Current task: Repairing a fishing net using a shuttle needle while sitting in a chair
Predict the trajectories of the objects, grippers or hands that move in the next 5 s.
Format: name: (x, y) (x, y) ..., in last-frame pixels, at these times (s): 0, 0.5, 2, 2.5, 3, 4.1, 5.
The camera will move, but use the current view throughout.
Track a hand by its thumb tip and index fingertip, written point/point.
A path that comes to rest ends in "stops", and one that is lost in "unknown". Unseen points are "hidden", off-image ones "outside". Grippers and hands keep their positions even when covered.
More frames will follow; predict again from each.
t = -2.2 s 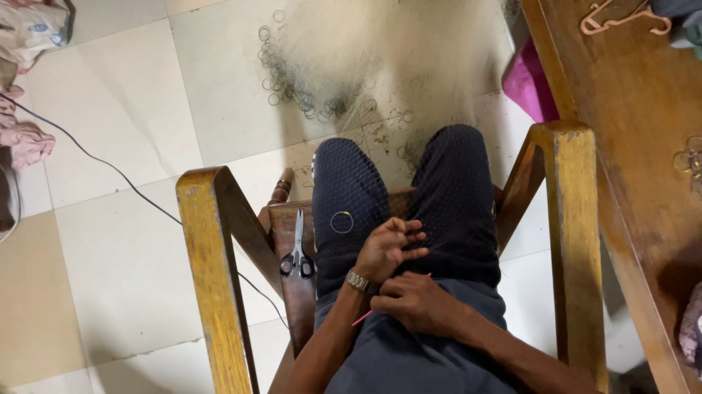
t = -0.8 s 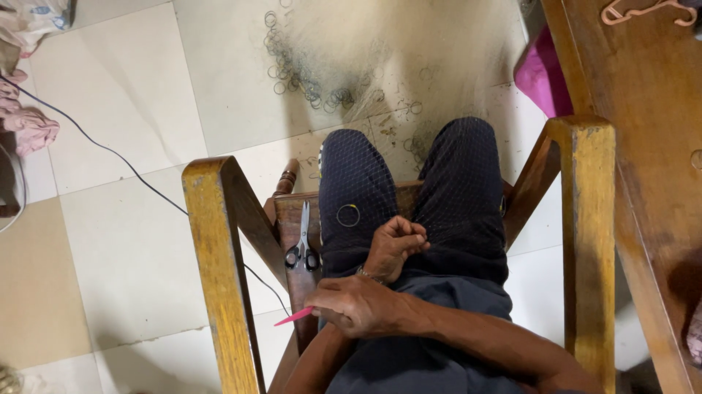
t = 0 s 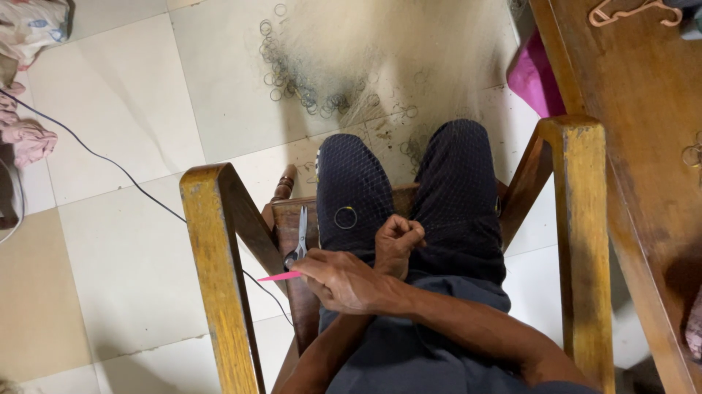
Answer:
pink netting shuttle needle: (305, 274) (451, 179) (458, 226) (455, 243) (453, 238) (418, 221) (340, 323)
left hand: (423, 229)/(406, 231) (424, 232)/(411, 229) (422, 234)/(409, 230) (421, 232)/(406, 229) (422, 232)/(407, 228) (421, 233)/(414, 230) (427, 244)/(409, 241)
right hand: (307, 276)/(293, 273) (441, 183)/(444, 178) (460, 232)/(452, 223) (459, 248)/(452, 241) (459, 245)/(450, 235) (412, 214)/(414, 215) (335, 326)/(322, 323)

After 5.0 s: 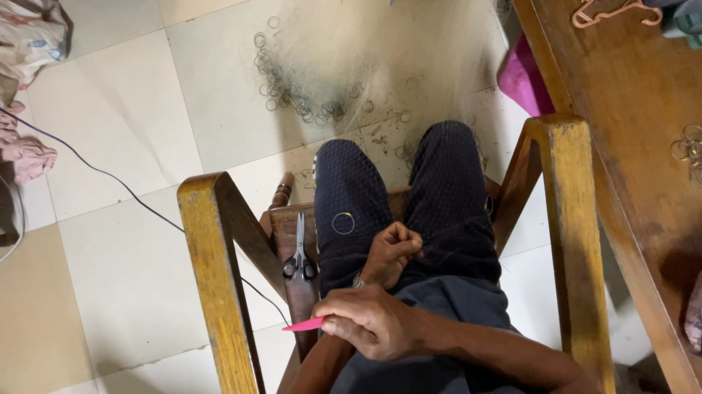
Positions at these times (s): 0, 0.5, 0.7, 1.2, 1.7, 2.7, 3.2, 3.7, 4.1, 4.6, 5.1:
pink netting shuttle needle: (331, 321) (304, 280) (292, 279) (314, 271) (441, 227) (414, 223) (410, 221) (322, 331) (320, 285) (332, 264) (353, 292)
left hand: (420, 245)/(403, 242) (415, 240)/(398, 240) (415, 245)/(396, 241) (409, 232)/(393, 238) (410, 225)/(397, 229) (404, 225)/(396, 229) (410, 234)/(400, 234) (404, 245)/(400, 233) (403, 233)/(401, 224) (421, 232)/(416, 219) (395, 238)/(395, 234)
right hand: (326, 324)/(314, 322) (301, 284)/(292, 280) (296, 282)/(282, 279) (326, 264)/(313, 259) (449, 231)/(435, 227) (383, 227)/(385, 229) (402, 216)/(404, 215) (331, 326)/(323, 330) (309, 292)/(297, 292) (326, 271)/(305, 270) (341, 303)/(326, 298)

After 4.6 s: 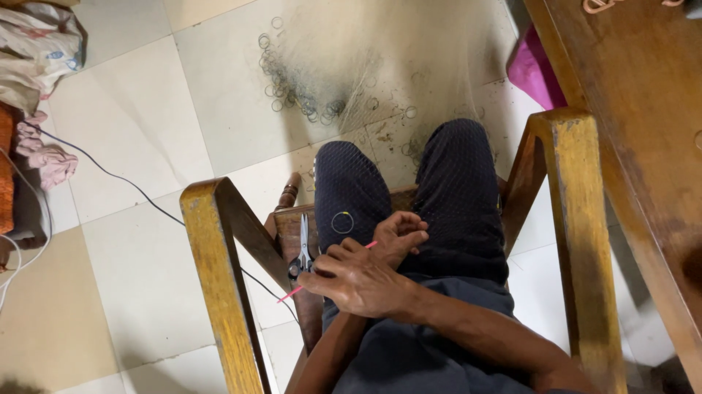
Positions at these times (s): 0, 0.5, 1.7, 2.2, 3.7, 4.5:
pink netting shuttle needle: (326, 273) (349, 300) (435, 229) (417, 236) (476, 254) (480, 258)
left hand: (424, 234)/(419, 221) (397, 240)/(397, 236) (407, 225)/(398, 218) (408, 227)/(401, 224) (409, 224)/(400, 219) (416, 219)/(409, 213)
right hand: (319, 280)/(300, 279) (337, 311)/(322, 306) (434, 231)/(427, 227) (412, 229)/(407, 228) (476, 252)/(470, 249) (478, 257)/(473, 255)

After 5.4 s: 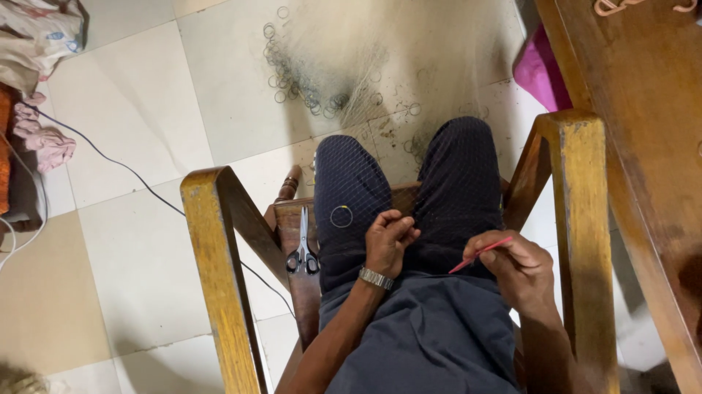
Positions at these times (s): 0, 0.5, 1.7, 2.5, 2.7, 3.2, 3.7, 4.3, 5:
pink netting shuttle needle: (480, 253) (435, 278) (396, 300) (428, 252) (467, 192) (447, 186) (432, 208) (421, 227) (366, 332)
right hand: (480, 254)/(475, 249) (427, 280)/(422, 284) (386, 313)/(381, 320) (431, 259)/(420, 252) (460, 198)/(448, 199) (437, 198)/(430, 200) (428, 211)/(424, 213) (410, 236)/(407, 232) (364, 329)/(355, 336)

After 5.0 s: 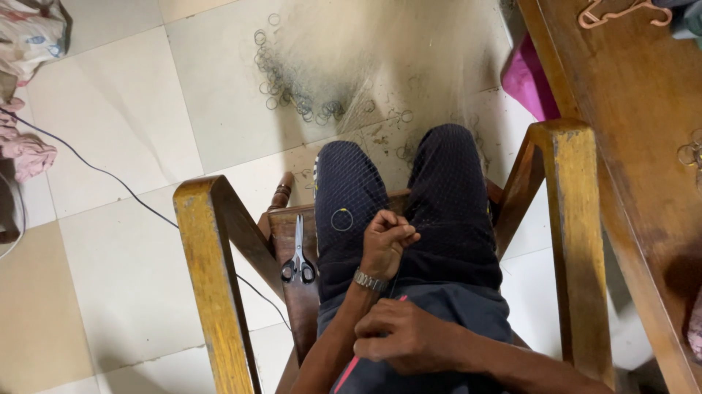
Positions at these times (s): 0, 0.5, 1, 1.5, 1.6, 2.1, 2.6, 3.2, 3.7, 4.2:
pink netting shuttle needle: (370, 344) (433, 331) (440, 334) (451, 333) (453, 336) (450, 330) (447, 326) (474, 292) (359, 336) (324, 271)
left hand: (411, 229)/(394, 224) (402, 230)/(395, 225) (403, 227)/(391, 226) (402, 230)/(390, 227) (402, 230)/(391, 227) (398, 236)/(385, 233) (395, 237)/(386, 233) (402, 239)/(388, 240) (404, 248)/(394, 232) (384, 243)/(381, 247)
right hand: (368, 340)/(358, 348) (433, 330)/(426, 329) (438, 337)/(432, 336) (448, 339)/(445, 336) (449, 340)/(446, 338) (445, 334)/(441, 332) (441, 330)/(438, 330) (471, 300)/(465, 293) (369, 324)/(368, 335) (334, 284)/(318, 279)

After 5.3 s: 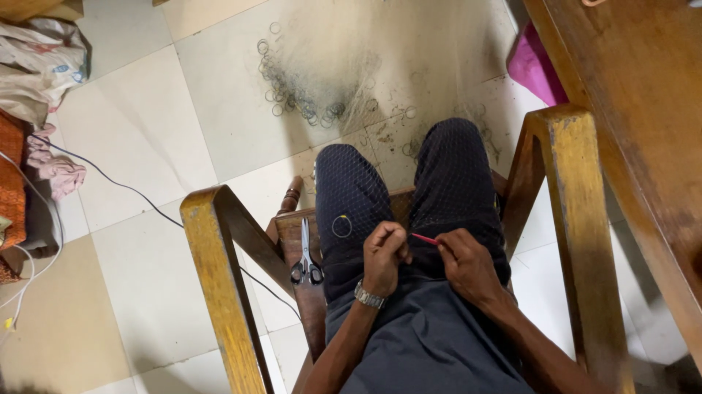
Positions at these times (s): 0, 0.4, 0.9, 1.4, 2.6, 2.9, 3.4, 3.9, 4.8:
pink netting shuttle needle: (441, 244) (439, 242) (428, 236) (417, 241) (553, 193) (490, 188) (469, 238) (456, 239) (450, 245)
left hand: (404, 232)/(405, 235) (400, 230)/(402, 234) (399, 228)/(401, 231) (398, 226)/(398, 227) (401, 234)/(390, 229) (405, 218)/(390, 215) (446, 250)/(447, 226) (442, 238)/(425, 254) (435, 236)/(423, 255)
right hand: (440, 244)/(435, 242) (437, 243)/(432, 240) (422, 238)/(420, 227) (410, 236)/(410, 234) (570, 187)/(575, 194) (493, 197)/(495, 194) (477, 244)/(458, 232) (464, 247)/(447, 233) (456, 255)/(444, 246)

